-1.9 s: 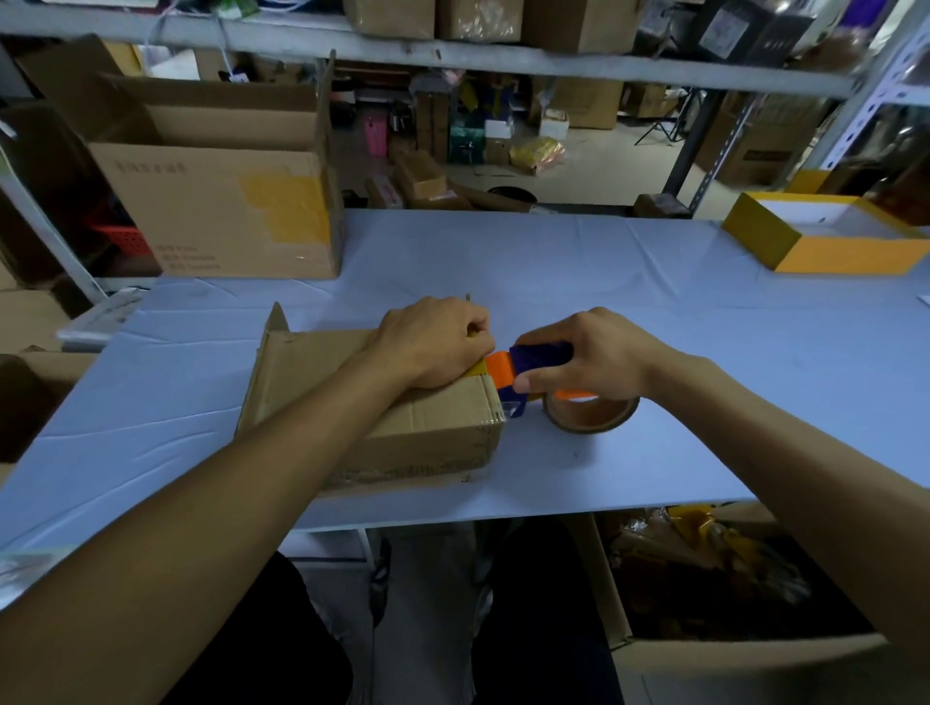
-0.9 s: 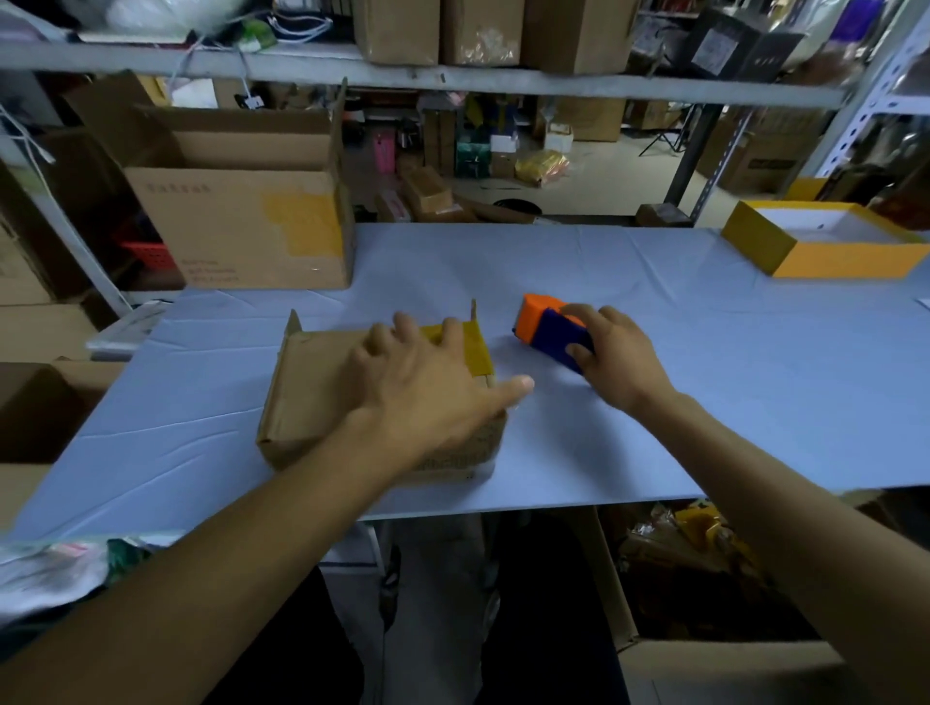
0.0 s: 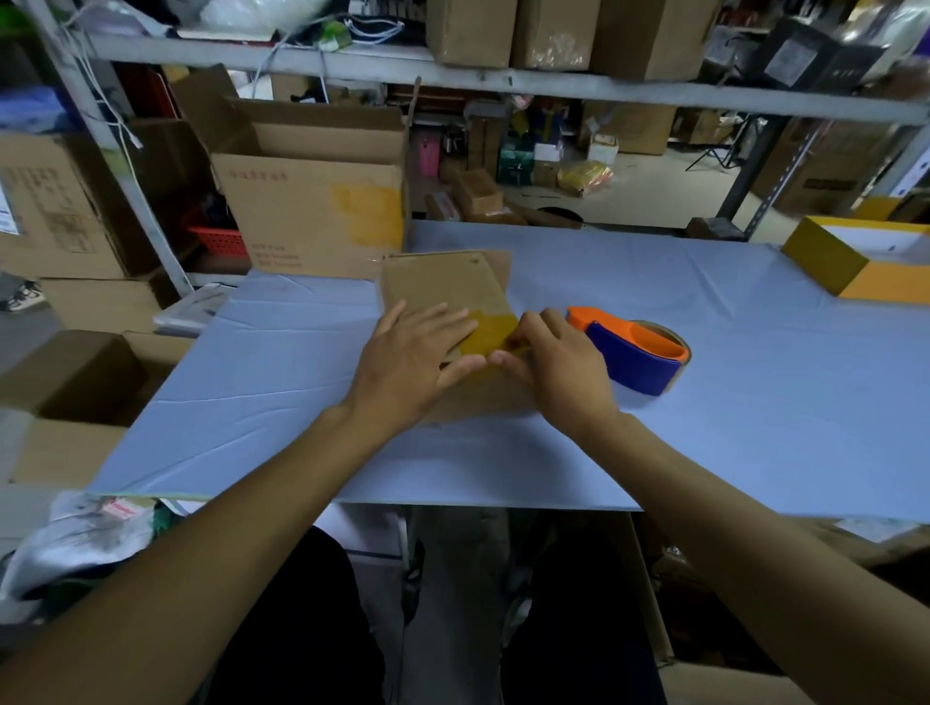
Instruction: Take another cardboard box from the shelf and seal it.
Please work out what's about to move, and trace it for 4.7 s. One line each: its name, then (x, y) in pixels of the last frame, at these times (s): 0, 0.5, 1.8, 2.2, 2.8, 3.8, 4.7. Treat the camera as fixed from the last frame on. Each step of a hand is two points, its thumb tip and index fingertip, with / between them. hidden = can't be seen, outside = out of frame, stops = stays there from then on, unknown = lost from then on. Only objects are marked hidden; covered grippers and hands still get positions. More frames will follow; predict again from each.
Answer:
small cardboard box with yellow tape: (453, 331) (454, 332) (455, 348) (452, 330) (450, 338) (462, 370) (477, 401)
orange and blue tape dispenser: (629, 350) (629, 350) (629, 350) (629, 350) (629, 350) (612, 344) (634, 324)
left hand: (482, 356)/(473, 318) (475, 387)/(474, 314) (450, 311)/(431, 269) (403, 279)/(406, 264) (538, 371)/(534, 289) (562, 352)/(545, 278) (552, 287)/(547, 288)
right hand: (491, 348)/(517, 342) (484, 370)/(517, 345) (524, 343)/(537, 323) (520, 308)/(526, 293) (536, 271)/(508, 314) (588, 301)/(583, 326) (616, 340)/(614, 279)

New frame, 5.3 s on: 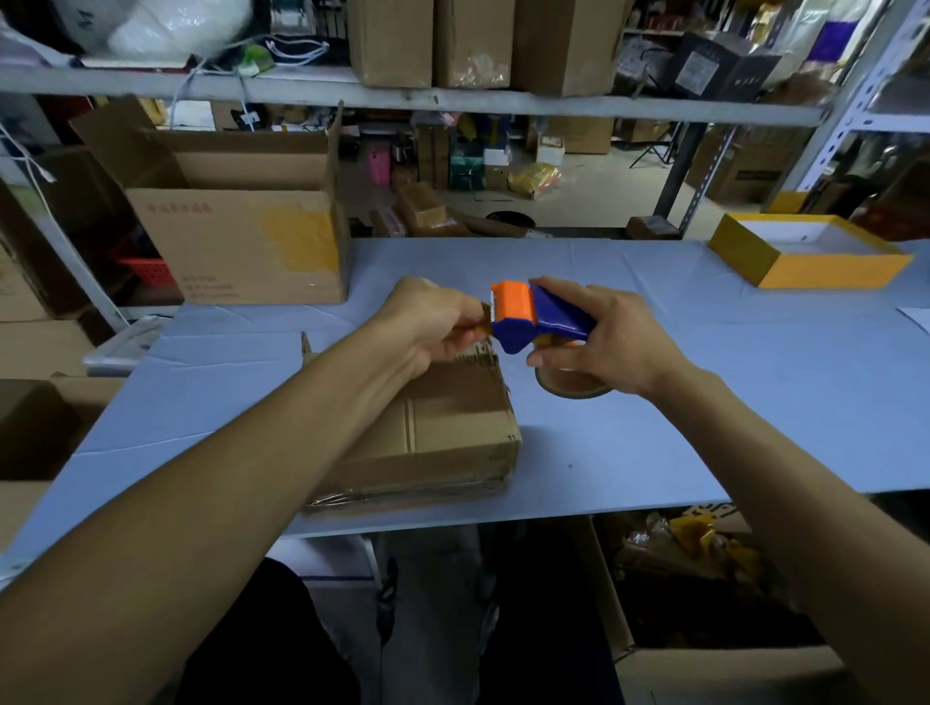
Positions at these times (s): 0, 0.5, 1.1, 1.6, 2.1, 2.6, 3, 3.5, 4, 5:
orange and blue tape dispenser: (552, 331) (571, 356) (559, 366) (557, 371) (564, 368) (561, 380) (555, 385) (550, 372) (549, 380) (547, 384)
left hand: (480, 314)/(479, 315) (446, 341)/(438, 336) (423, 342)/(419, 336) (503, 334)/(472, 360) (494, 341)/(468, 363) (489, 344)/(464, 363) (490, 346)/(466, 360) (493, 346)/(465, 359) (491, 345)/(465, 361) (488, 346)/(459, 354)
right hand: (529, 361)/(538, 277) (557, 383)/(557, 306) (553, 356)/(540, 321) (546, 357)/(534, 325) (559, 359)/(544, 328) (544, 378)/(531, 346) (521, 379)/(516, 356) (514, 380)/(510, 354) (521, 400)/(503, 352) (532, 407)/(516, 361)

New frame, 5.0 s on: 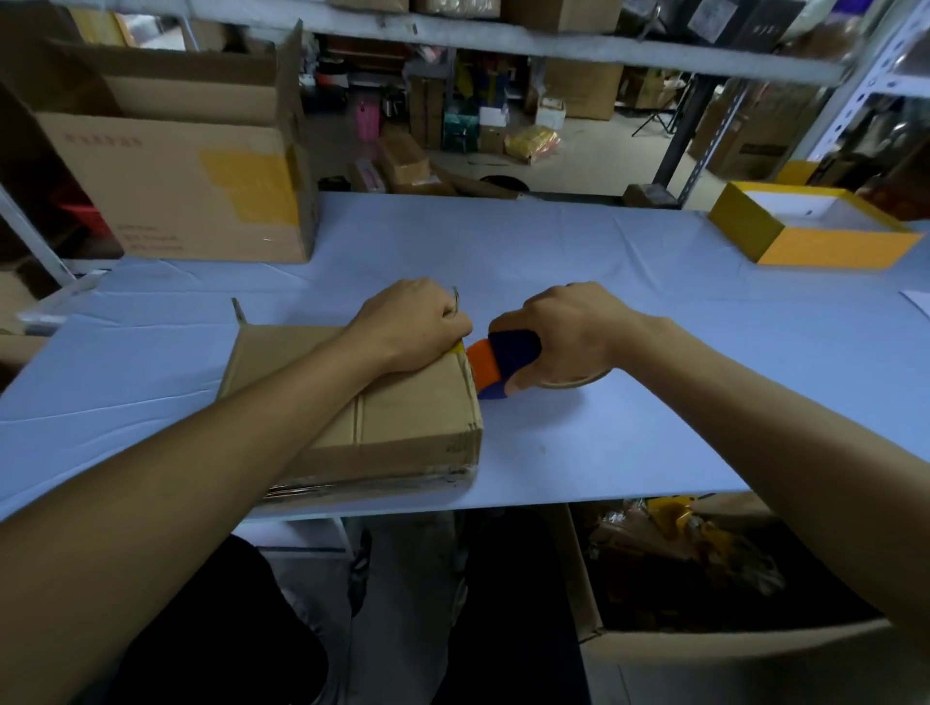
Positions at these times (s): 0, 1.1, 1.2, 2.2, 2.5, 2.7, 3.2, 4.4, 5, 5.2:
small cardboard box with yellow tape: (353, 407) (329, 347) (314, 345) (301, 337) (297, 338) (291, 339) (292, 335) (375, 357) stops
orange and blue tape dispenser: (520, 360) (557, 340) (557, 340) (557, 340) (557, 340) (557, 340) (557, 340) (575, 310) (549, 330) (546, 328)
left hand: (457, 315)/(422, 323) (344, 371)/(370, 304) (363, 360)/(365, 306) (347, 366)/(348, 353) (349, 366)/(348, 355) (354, 364)/(348, 325) (351, 359)/(352, 351) (440, 328)/(426, 342) (489, 306)/(485, 302) (477, 286)/(472, 291)
right hand: (501, 385)/(489, 334) (384, 353)/(376, 342) (370, 352)/(369, 347) (375, 368)/(376, 359) (370, 367)/(380, 343) (372, 362)/(362, 349) (371, 360)/(361, 341) (568, 289)/(574, 253) (538, 337)/(549, 279) (523, 339)/(547, 263)

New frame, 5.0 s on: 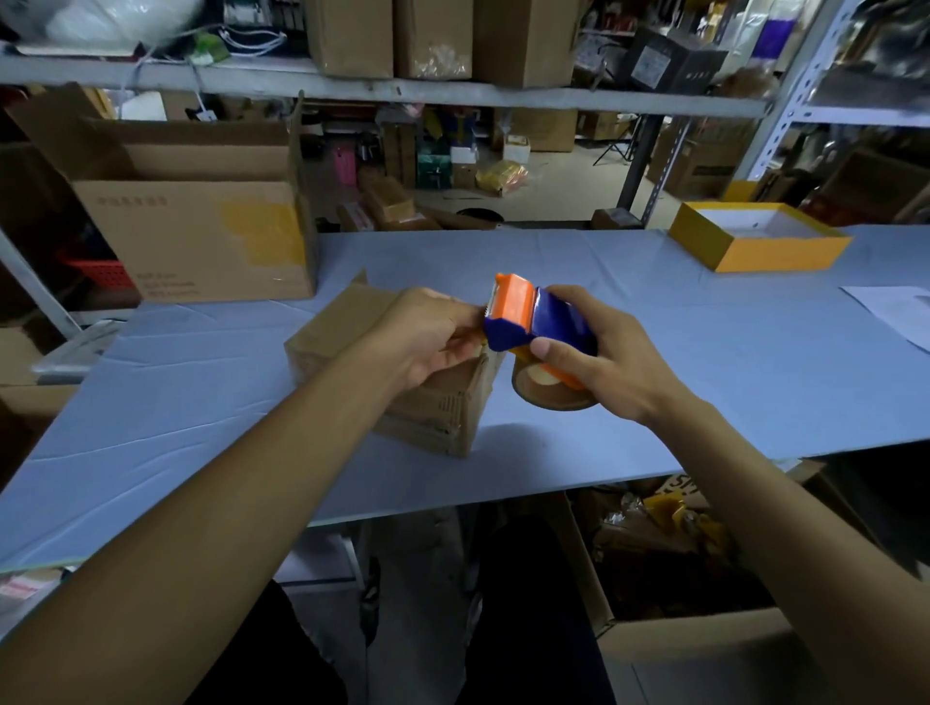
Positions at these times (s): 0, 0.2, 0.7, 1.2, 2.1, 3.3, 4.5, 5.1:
small cardboard box with yellow tape: (395, 369) (395, 369) (395, 369) (395, 369) (393, 365) (393, 364) (399, 363) (373, 369)
orange and blue tape dispenser: (543, 334) (540, 333) (551, 358) (549, 373) (543, 378) (555, 381) (577, 345) (575, 353)
left hand: (491, 318)/(486, 316) (479, 303)/(473, 308) (432, 309)/(421, 312) (422, 325)/(401, 326) (499, 321)/(470, 326) (509, 320)/(460, 336) (495, 295)/(466, 290) (416, 406)/(417, 342)
right hand: (536, 338)/(539, 292) (523, 342)/(536, 279) (542, 378)/(540, 303) (534, 369)/(537, 318) (528, 377)/(532, 331) (518, 380)/(531, 357) (568, 341)/(578, 319) (477, 327)/(457, 314)

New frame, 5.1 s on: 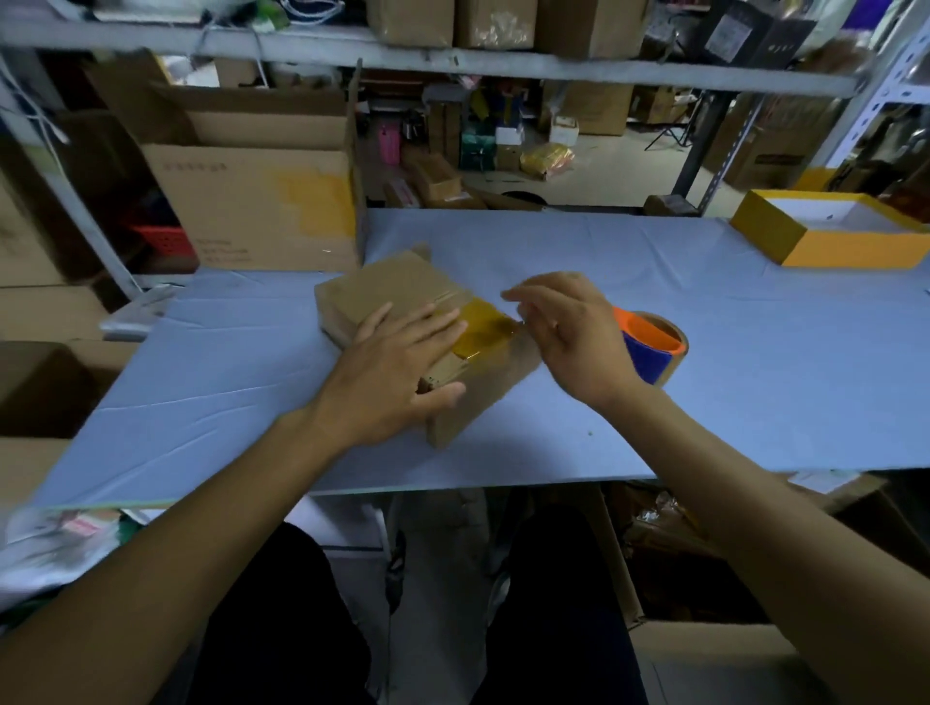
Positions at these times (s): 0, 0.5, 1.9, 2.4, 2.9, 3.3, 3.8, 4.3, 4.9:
small cardboard box with yellow tape: (426, 342) (389, 329) (390, 325) (390, 325) (420, 329) (416, 333) (339, 298) (260, 274) (265, 250)
left hand: (464, 383)/(465, 318) (369, 357)/(397, 326) (398, 359)/(396, 334) (406, 380)/(390, 324) (408, 297)/(384, 249) (379, 301)/(344, 280) (302, 323)/(223, 238) (209, 309)/(111, 231) (210, 293)/(130, 215)
right hand: (530, 306)/(509, 292) (438, 344)/(413, 334) (408, 354)/(415, 339) (410, 368)/(426, 341) (447, 354)/(467, 341) (504, 313)/(492, 296) (394, 306)/(410, 250) (317, 313)/(313, 232) (311, 294)/(294, 246)

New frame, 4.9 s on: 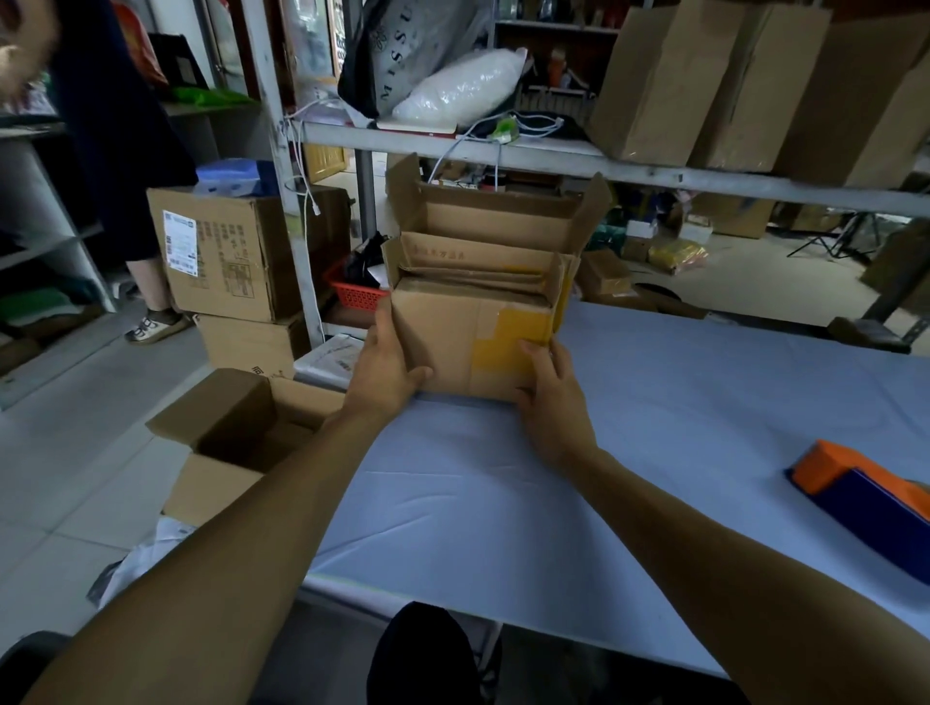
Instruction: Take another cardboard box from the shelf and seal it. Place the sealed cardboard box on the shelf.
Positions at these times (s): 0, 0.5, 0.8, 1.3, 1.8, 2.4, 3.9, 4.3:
small plain cardboard box: (661, 84) (661, 84) (661, 84) (661, 84) (661, 84) (675, 73) (693, 472) (673, 482)
left hand: (431, 369)/(388, 292) (447, 375)/(383, 275) (503, 370)/(472, 271) (703, 284)/(694, 187) (691, 132)/(654, 48) (675, 134)/(645, 74) (697, 430)/(632, 366) (777, 452)/(724, 405)
right hand: (522, 387)/(520, 339) (535, 385)/(547, 313) (580, 360)/(614, 290) (761, 266)/(807, 198) (719, 141)/(754, 78) (670, 130)/(721, 56) (818, 474)/(777, 483) (794, 470)/(795, 439)

